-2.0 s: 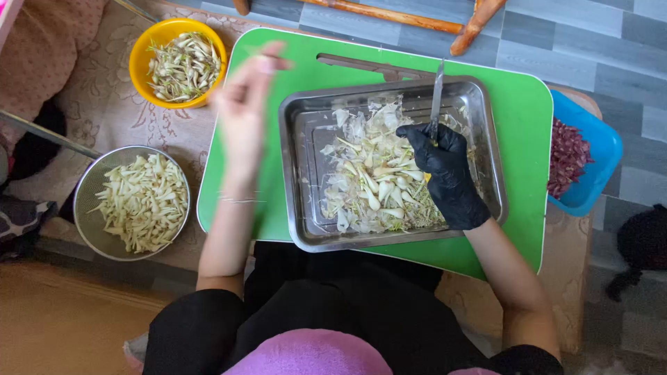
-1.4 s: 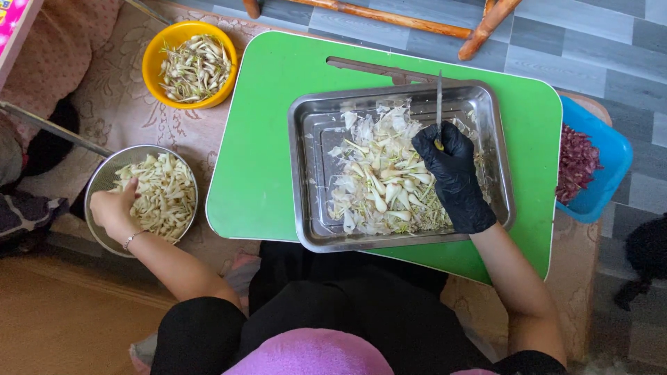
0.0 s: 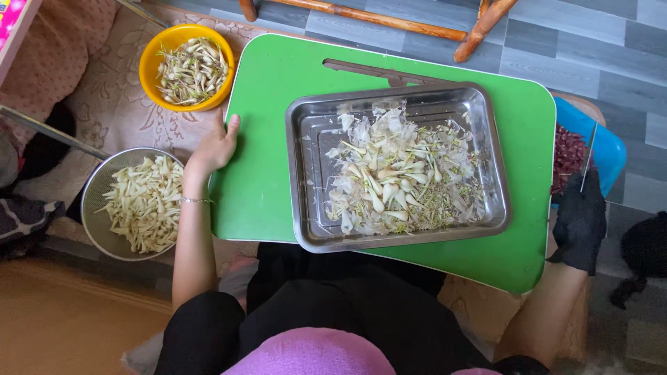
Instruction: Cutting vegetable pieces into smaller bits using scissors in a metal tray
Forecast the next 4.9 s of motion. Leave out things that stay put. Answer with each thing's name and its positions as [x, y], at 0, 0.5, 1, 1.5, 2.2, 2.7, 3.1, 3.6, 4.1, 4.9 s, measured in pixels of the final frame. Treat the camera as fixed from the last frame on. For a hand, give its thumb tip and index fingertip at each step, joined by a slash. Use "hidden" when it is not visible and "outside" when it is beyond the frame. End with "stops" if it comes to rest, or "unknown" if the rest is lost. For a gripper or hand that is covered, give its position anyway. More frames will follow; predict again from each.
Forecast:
yellow-handled knife: [587, 165] [580, 170] [579, 165] [546, 106] [458, 95] [419, 115] [390, 129] stops
small white shallot bulb: hidden hidden hidden hidden [403, 115] [393, 117] [395, 124] [388, 131] hidden hidden
left hand: [237, 116]/[218, 111] [251, 125]/[224, 118] [257, 99]/[214, 73] [422, 181]/[417, 171] [409, 122]/[407, 111] [402, 126]/[398, 116] [394, 126]/[390, 122] [389, 131]/[383, 131] [390, 134]/[380, 138] [391, 139]/[383, 143]
right hand: [577, 176]/[591, 168] [572, 178]/[561, 184] [571, 168]/[561, 172] [516, 110]/[548, 82] [458, 111]/[433, 108] [437, 124]/[424, 109] [399, 137]/[400, 107] [404, 139]/[403, 110] [402, 139]/[402, 115] [402, 139]/[403, 123]

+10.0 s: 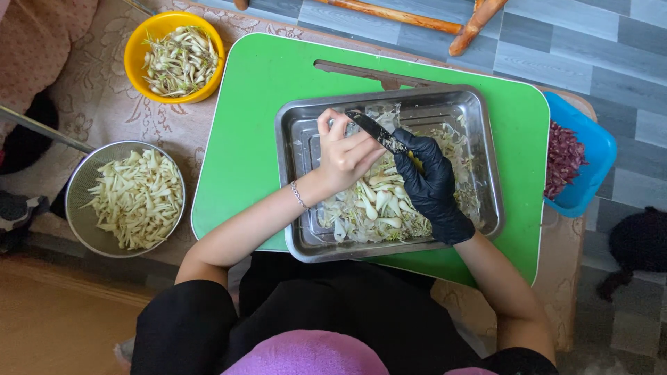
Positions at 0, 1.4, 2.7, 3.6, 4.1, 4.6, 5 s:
yellow-handled knife: [388, 141] [388, 143] [387, 144] [387, 143] [401, 115] [398, 117] [389, 143]
left hand: [384, 145]/[375, 151] [382, 139]/[387, 134] [383, 135]/[382, 138] [384, 147]/[383, 147] [389, 138]/[388, 131] [389, 138]/[389, 130] [382, 135]/[378, 139]

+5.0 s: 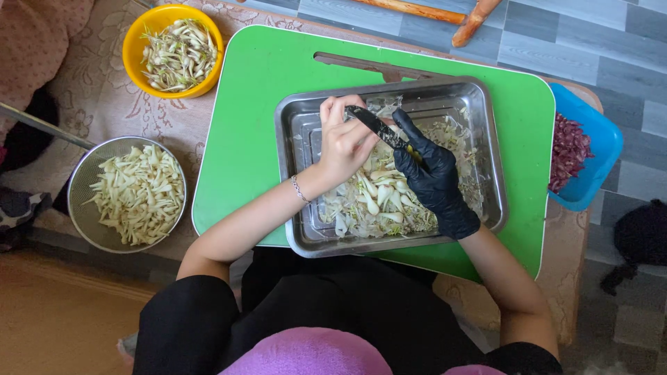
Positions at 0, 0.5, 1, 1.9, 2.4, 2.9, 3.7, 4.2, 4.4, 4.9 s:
yellow-handled knife: [390, 136] [410, 112] [395, 133] [389, 138] [388, 137] [393, 134] stops
right hand: [397, 150]/[403, 125] [410, 143]/[413, 116] [404, 146]/[410, 115] [396, 148]/[401, 128] [397, 148]/[400, 131] [401, 146]/[403, 125] [396, 148]/[403, 131] [397, 146]/[404, 133] [397, 146]/[404, 130] [400, 147]/[403, 123]

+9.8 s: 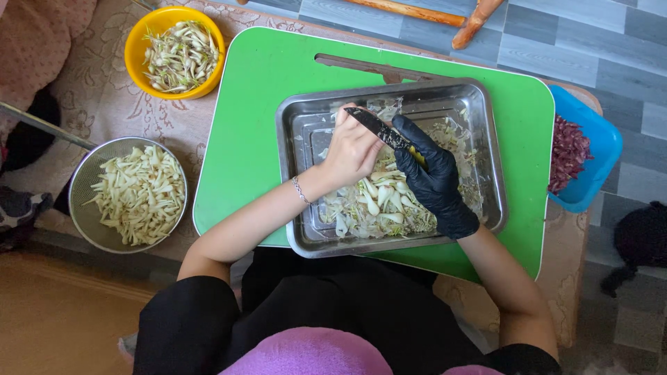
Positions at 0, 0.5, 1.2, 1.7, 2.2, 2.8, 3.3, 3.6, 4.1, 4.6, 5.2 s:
yellow-handled knife: [389, 135] [387, 136] [399, 130] [400, 132] [389, 138] [390, 136] [395, 135] [402, 128] [408, 114] [395, 125] [399, 132]
left hand: [382, 140]/[384, 140] [384, 140]/[387, 140] [391, 137]/[388, 139] [394, 138]/[389, 135] [387, 135]/[387, 131] [388, 141]/[386, 138] [392, 143]/[392, 139] [395, 140]/[399, 134] [391, 136]/[404, 133] [387, 136]/[387, 153] [385, 135]/[386, 153]
right hand: [399, 148]/[401, 123] [400, 147]/[402, 129] [407, 143]/[409, 124] [403, 144]/[406, 117] [400, 148]/[405, 121] [400, 150]/[408, 132] [400, 152]/[405, 125] [407, 148]/[412, 120] [412, 144]/[418, 120] [406, 148]/[410, 122] [407, 150]/[407, 121]

